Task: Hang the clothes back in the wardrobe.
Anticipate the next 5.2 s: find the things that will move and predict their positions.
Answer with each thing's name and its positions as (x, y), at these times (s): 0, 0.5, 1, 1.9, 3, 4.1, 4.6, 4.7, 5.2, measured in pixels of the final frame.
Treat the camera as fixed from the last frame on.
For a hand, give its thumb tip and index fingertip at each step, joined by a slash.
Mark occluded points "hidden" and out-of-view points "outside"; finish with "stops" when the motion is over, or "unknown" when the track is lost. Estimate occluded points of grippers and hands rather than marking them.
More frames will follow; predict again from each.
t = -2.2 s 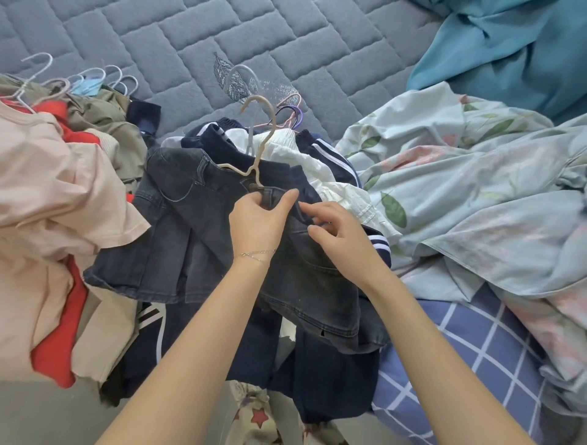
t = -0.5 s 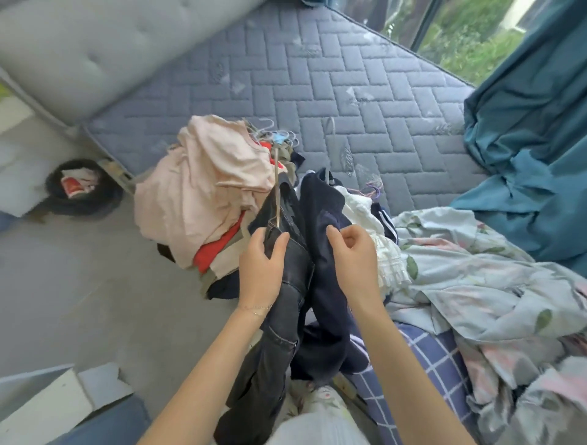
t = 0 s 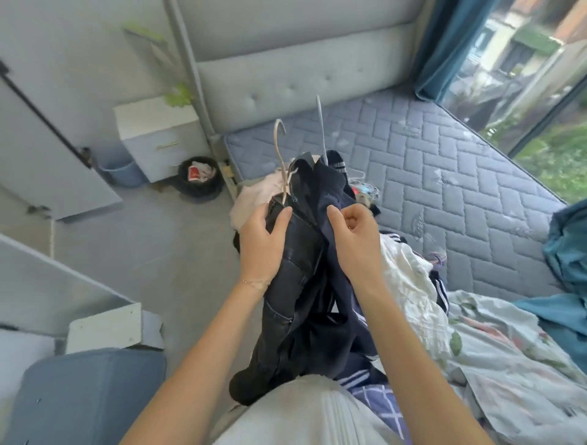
dark gray jeans on beige hanger: (284, 298) (181, 301) (132, 274) (83, 212) outside outside outside outside outside
navy striped pants on white hanger: (335, 275) (197, 253) (97, 193) (27, 95) outside outside outside outside outside
left hand: (283, 206)/(283, 220) (77, 183)/(90, 197) outside outside outside outside outside outside outside
right hand: (328, 204)/(335, 223) (150, 170)/(165, 187) (25, 110)/(43, 122) outside outside outside outside outside outside

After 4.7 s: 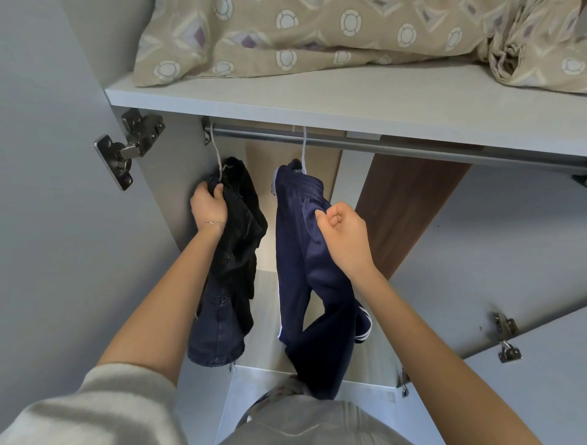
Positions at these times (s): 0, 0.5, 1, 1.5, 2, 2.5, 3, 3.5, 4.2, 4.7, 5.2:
dark gray jeans on beige hanger: (233, 266) (232, 281) (214, 230) (214, 230) (214, 230) (214, 230) (214, 230) hidden hidden hidden hidden
navy striped pants on white hanger: (314, 266) (279, 257) (257, 252) (250, 247) (247, 251) (247, 251) (247, 251) hidden hidden hidden hidden
left hand: (217, 185)/(217, 194) (223, 205)/(209, 190) (225, 218)/(216, 201) (228, 235)/(218, 221) (240, 376)/(219, 342) outside unknown
right hand: (323, 211)/(329, 224) (270, 190)/(276, 201) (241, 200)/(245, 203) (241, 212)/(242, 216) (302, 332)/(301, 297) outside unknown

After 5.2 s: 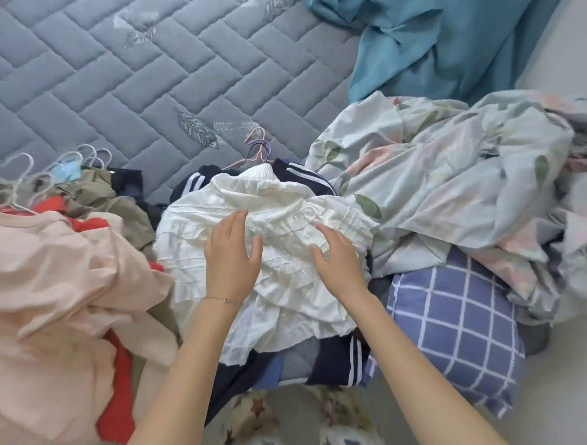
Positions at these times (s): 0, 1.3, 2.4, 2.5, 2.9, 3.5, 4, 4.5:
white ruffled skirt on hanger: (271, 261) (257, 272) (285, 365) (297, 414) hidden hidden hidden hidden
navy striped pants on purple hanger: (303, 179) (303, 179) (298, 292) (305, 329) hidden hidden hidden hidden
left hand: (257, 234)/(246, 212) (279, 220)/(277, 230) (247, 299)/(243, 317) (244, 336)/(244, 364) unknown
right hand: (313, 244)/(315, 224) (290, 234)/(293, 227) (292, 260)/(312, 282) (305, 289)/(340, 321) unknown

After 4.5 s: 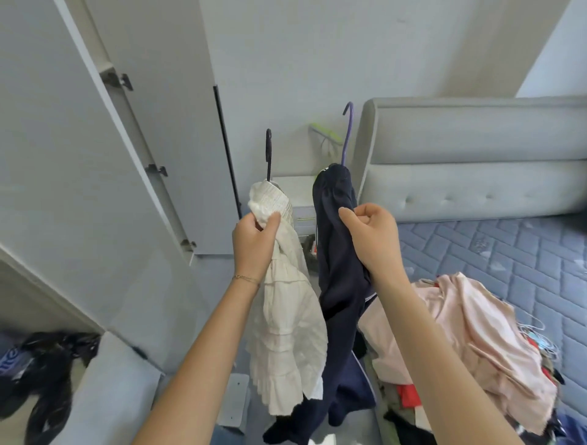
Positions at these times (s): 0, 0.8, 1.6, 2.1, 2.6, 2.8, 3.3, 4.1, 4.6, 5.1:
white ruffled skirt on hanger: (286, 303) (243, 210) (175, 186) (136, 186) (81, 209) (65, 214) (50, 217) (40, 228) (49, 236) (42, 236)
navy striped pants on purple hanger: (339, 294) (262, 173) (182, 155) (141, 157) (104, 176) (95, 182) (84, 191) (80, 200) (74, 203) (57, 223)
left hand: (275, 213)/(265, 231) (204, 162)/(209, 171) (132, 157)/(139, 163) (81, 167)/(92, 171) (9, 196)/(23, 196) outside/(2, 200) outside outside outside (4, 222)/outside
right hand: (343, 209)/(352, 221) (237, 144)/(248, 147) (158, 138)/(169, 137) (110, 144)/(123, 141) (74, 163)/(89, 159) (64, 167)/(78, 165) (51, 176)/(65, 176) (41, 184)/(55, 184) (25, 191)/(40, 188) (8, 216)/(19, 214)

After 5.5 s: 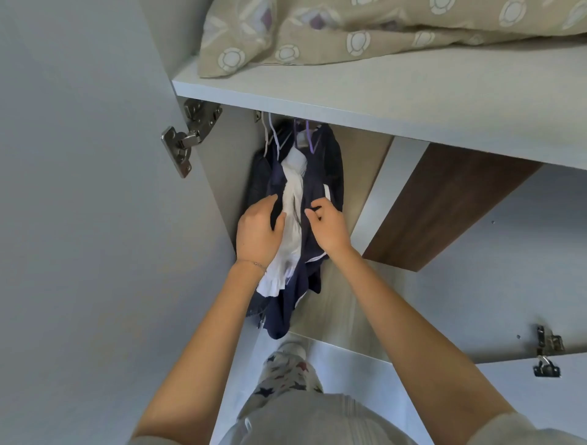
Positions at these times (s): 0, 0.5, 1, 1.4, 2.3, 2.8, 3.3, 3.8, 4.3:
navy striped pants on purple hanger: (316, 220) (315, 233) stops
left hand: (280, 215)/(275, 198) (261, 393)/(243, 357) outside unknown
right hand: (310, 210)/(313, 210) (313, 352)/(315, 314) outside outside unknown

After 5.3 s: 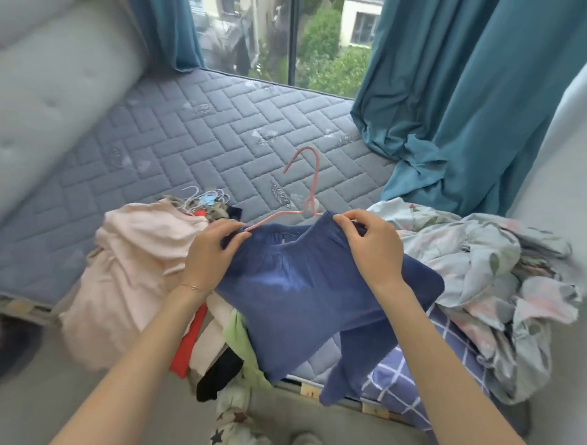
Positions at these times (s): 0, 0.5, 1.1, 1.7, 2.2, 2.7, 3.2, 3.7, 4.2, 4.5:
blue pants on pink hanger: (307, 289) outside hidden hidden hidden hidden hidden hidden hidden hidden
left hand: (246, 232)/(245, 231) outside/(3, 337) unknown
right hand: (341, 213)/(339, 224) (194, 270)/(203, 282) unknown

